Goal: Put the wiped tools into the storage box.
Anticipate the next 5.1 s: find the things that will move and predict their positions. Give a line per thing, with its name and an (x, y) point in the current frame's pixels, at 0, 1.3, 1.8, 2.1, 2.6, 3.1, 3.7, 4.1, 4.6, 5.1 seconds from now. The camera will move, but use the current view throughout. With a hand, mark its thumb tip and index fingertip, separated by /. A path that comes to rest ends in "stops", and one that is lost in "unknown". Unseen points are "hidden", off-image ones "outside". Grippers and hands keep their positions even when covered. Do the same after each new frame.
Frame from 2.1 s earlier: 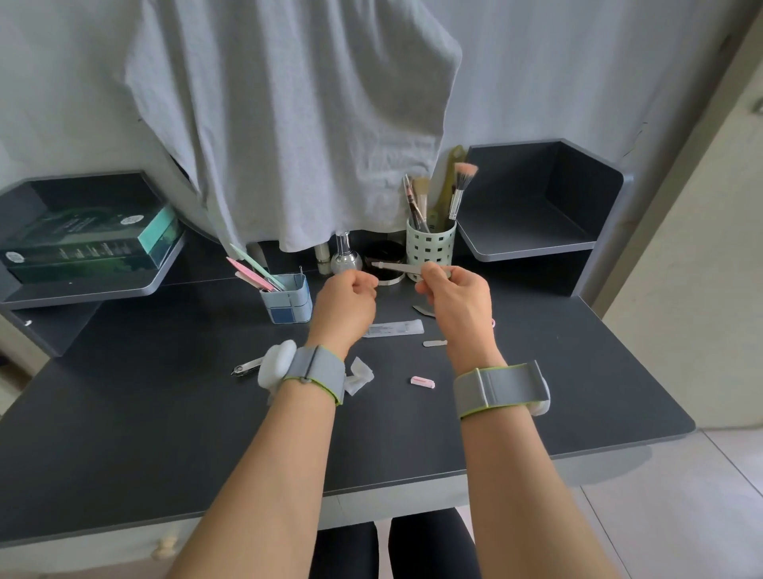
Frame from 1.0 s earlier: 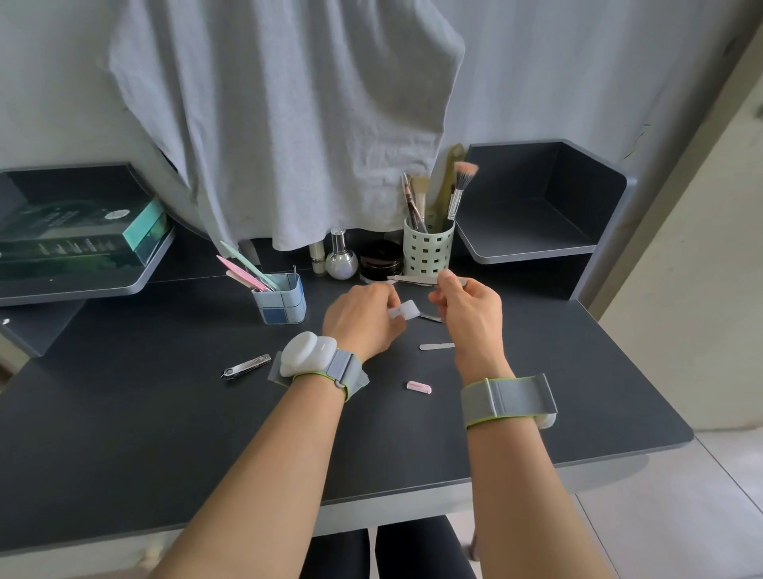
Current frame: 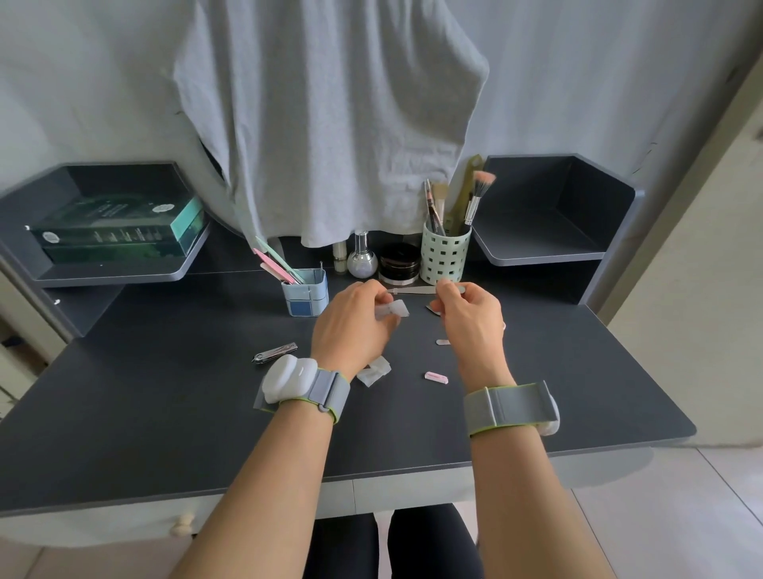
slim metal nail file: (424, 290) (434, 296) (441, 290) (438, 284) (425, 294) (418, 298) (412, 300) (407, 302) (403, 302) (399, 302)
translucent plastic sleeve: (390, 309) (389, 305) (398, 304) (404, 302) (414, 299) (417, 297) (416, 297) (411, 297) (409, 296) (403, 298)
left hand: (396, 310)/(389, 300) (392, 307)/(387, 301) (411, 311)/(400, 295) (407, 309)/(402, 296) (411, 308)/(409, 296) (418, 307)/(412, 298) (420, 303)/(417, 290) (417, 301)/(415, 293) (410, 304)/(409, 292) (406, 305)/(406, 292)
right hand: (449, 281)/(438, 296) (454, 284)/(448, 296) (468, 272)/(460, 299) (461, 270)/(456, 294) (441, 276)/(442, 292) (446, 273)/(441, 278) (435, 279)/(434, 277) (429, 282)/(428, 293) (439, 272)/(421, 289) (419, 281)/(413, 298)

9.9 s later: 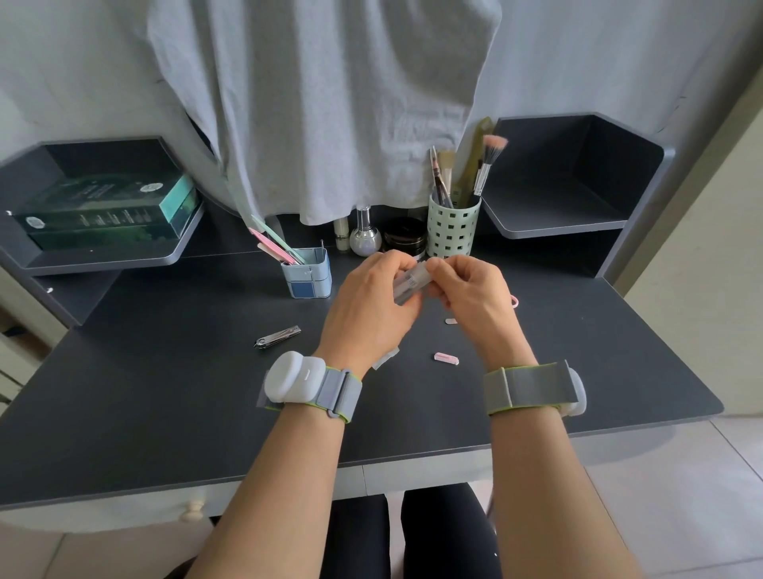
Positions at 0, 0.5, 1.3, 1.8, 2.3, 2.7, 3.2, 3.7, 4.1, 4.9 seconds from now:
slim metal nail file: (407, 285) (405, 281) (388, 284) (387, 283) (373, 279) (346, 270) (323, 252) (311, 222) (305, 233) (295, 251)
translucent plastic sleeve: (410, 282) (411, 276) (393, 281) (391, 280) (378, 275) (348, 266) (323, 249) (311, 220) (297, 228) (295, 251)
left hand: (420, 289)/(418, 270) (407, 287)/(417, 266) (387, 292)/(400, 272) (384, 298)/(397, 270) (374, 287)/(383, 265) (356, 273)/(356, 253) (319, 271)/(318, 242) (270, 280)/(279, 267) (262, 287)/(269, 273) (282, 329)/(274, 319)
right hand: (432, 259)/(429, 284) (442, 257)/(424, 277) (412, 272)/(406, 287) (412, 267)/(403, 282) (404, 256)/(389, 276) (354, 257)/(357, 274) (344, 228)/(342, 246) (325, 192)/(328, 204) (306, 220)/(307, 226) (317, 232)/(323, 232)

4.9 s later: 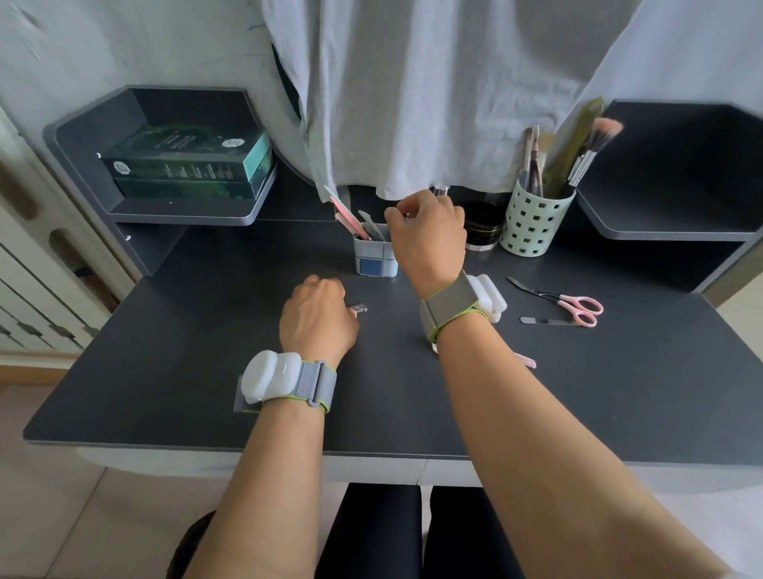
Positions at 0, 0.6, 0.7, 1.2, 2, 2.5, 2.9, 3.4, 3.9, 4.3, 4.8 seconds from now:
silver nail clipper: (358, 309) (375, 297) (383, 294) (415, 293) (440, 296) (440, 299) (437, 300) (433, 302) (433, 296) (440, 300) (435, 306)
small white wipe: (435, 347) (435, 347) (435, 347) (435, 347) (435, 347) (435, 347) (435, 347) (435, 347) (435, 347) (442, 348) (450, 302)
left hand: (348, 306)/(340, 294) (360, 292)/(359, 293) (368, 290)/(363, 290) (399, 291)/(398, 286) (413, 294)/(417, 285) (415, 294)/(419, 289) (414, 296)/(417, 294) (405, 289)/(409, 287) (404, 274)/(412, 269) (406, 271)/(408, 266) (403, 281)/(407, 278)
right hand: (396, 208)/(400, 210) (432, 214)/(423, 212) (434, 218)/(425, 215) (409, 278)/(402, 272) (429, 286)/(419, 282) (428, 285)/(422, 283) (421, 283)/(419, 286) (443, 282)/(435, 288) (454, 303)/(450, 319) (440, 341)/(452, 333) (465, 295)/(457, 297)

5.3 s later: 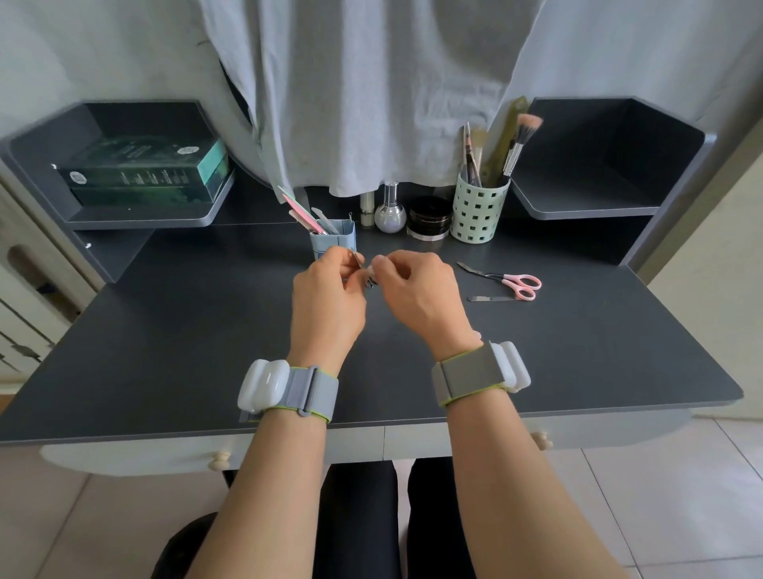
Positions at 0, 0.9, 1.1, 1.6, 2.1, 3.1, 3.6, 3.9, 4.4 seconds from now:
silver nail clipper: (366, 273) (376, 263) (378, 262) (389, 261) (395, 273) (382, 260) (385, 261) (385, 256) (386, 249)
small white wipe: (373, 272) (421, 279) (432, 260) (397, 265) (390, 246) (423, 249) (393, 236) (379, 227) (388, 227)
left hand: (361, 270)/(362, 262) (368, 257)/(373, 250) (371, 256)/(376, 250) (383, 264)/(389, 253) (388, 266)/(400, 259) (375, 257)/(379, 251) (377, 266)/(385, 261) (372, 274)/(382, 276) (383, 254)/(386, 246)
right hand: (383, 261)/(380, 283) (432, 273)/(417, 275) (448, 257)/(432, 258) (400, 257)/(395, 259) (393, 234)/(389, 241) (433, 240)/(424, 245) (410, 229)/(397, 232) (399, 226)/(389, 225) (398, 223)/(390, 225)

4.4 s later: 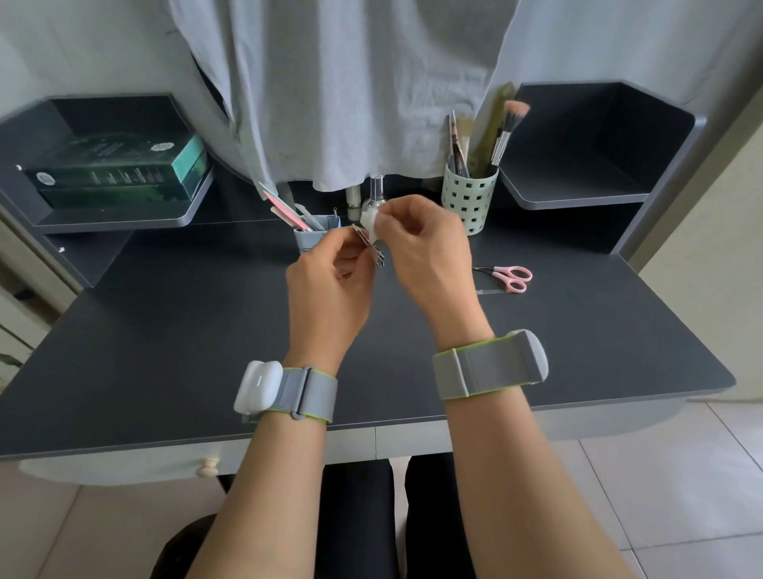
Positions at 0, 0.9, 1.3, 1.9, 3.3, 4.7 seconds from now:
silver nail clipper: (371, 245) (356, 232) (364, 238) (378, 240) (366, 237) (380, 246)
small white wipe: (371, 222) (378, 248) (382, 258) (388, 237) (380, 271) (392, 222)
right hand: (382, 218)/(374, 220) (383, 238)/(379, 245) (384, 260)/(379, 270) (396, 229)/(390, 236) (387, 262)/(384, 270) (397, 225)/(394, 228)

